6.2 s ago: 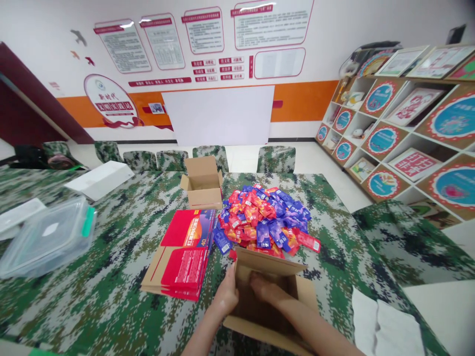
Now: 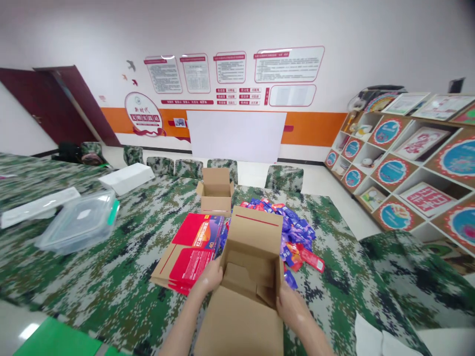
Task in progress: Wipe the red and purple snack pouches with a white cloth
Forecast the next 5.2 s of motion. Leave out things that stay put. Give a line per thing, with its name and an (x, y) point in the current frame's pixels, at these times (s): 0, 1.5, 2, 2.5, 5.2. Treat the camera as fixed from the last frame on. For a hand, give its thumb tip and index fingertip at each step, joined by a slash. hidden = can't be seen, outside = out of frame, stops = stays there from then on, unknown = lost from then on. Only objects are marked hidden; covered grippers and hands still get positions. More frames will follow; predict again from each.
open brown cardboard box: (250, 278) (164, 193) (172, 191) (176, 192) (176, 199)
left hand: (221, 269)/(226, 256) (169, 221)/(169, 217) (172, 214)/(169, 213) (174, 213)/(173, 213) (168, 276)/(169, 271)
right hand: (283, 296)/(279, 286) (187, 200)/(187, 199) (183, 200)/(186, 199) (191, 199)/(192, 202) (217, 256)/(219, 258)

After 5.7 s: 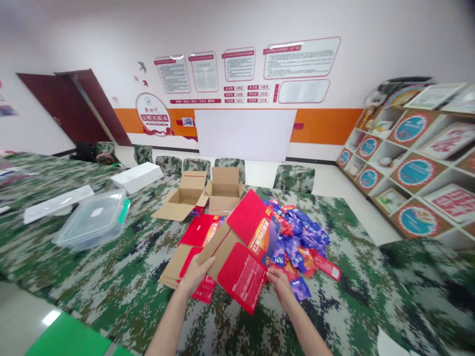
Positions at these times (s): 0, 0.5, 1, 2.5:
red printed folding carton: (239, 249) (295, 272) (298, 276) (279, 277)
left hand: (215, 257)/(215, 251) (271, 290)/(281, 275) (277, 294)/(288, 278) (267, 311)/(279, 283)

